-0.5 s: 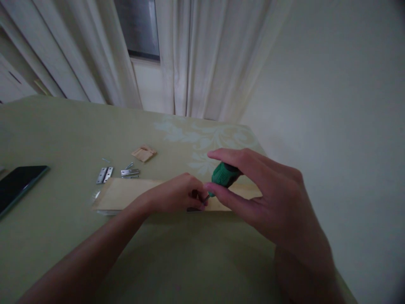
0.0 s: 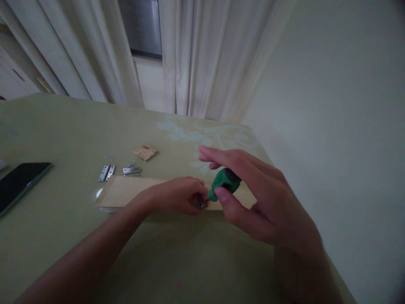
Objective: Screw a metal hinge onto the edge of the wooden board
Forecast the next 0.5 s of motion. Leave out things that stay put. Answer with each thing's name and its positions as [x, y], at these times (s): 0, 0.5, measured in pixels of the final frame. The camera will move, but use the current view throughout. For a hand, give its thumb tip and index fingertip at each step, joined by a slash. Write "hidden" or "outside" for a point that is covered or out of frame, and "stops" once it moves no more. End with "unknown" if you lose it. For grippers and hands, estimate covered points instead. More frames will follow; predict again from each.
right hand: [214, 187]/[197, 156] [217, 172]/[215, 164]

